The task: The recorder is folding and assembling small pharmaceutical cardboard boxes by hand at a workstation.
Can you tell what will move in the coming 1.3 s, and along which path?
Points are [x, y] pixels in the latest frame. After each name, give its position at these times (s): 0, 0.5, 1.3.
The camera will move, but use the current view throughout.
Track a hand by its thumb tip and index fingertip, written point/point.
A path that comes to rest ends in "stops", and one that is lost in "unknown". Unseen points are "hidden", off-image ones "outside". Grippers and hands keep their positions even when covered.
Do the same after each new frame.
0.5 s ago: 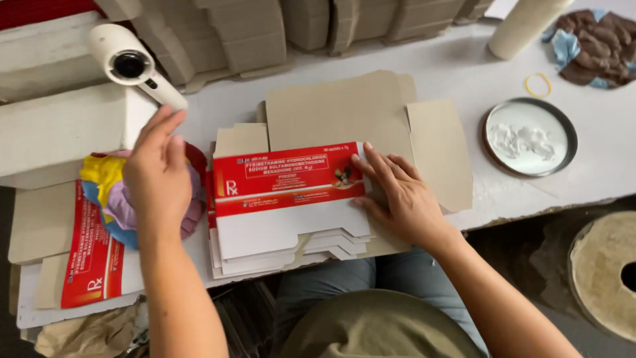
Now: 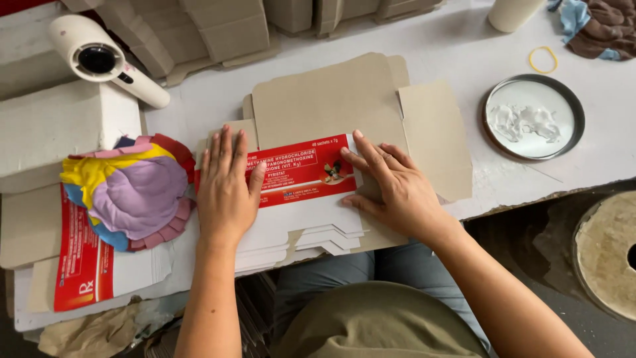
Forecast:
left hand: [262, 164]/[240, 131] [331, 135]/[326, 125] [339, 127]/[327, 130]
right hand: [344, 203]/[354, 136] [346, 211]/[358, 139] [485, 144]/[515, 108]

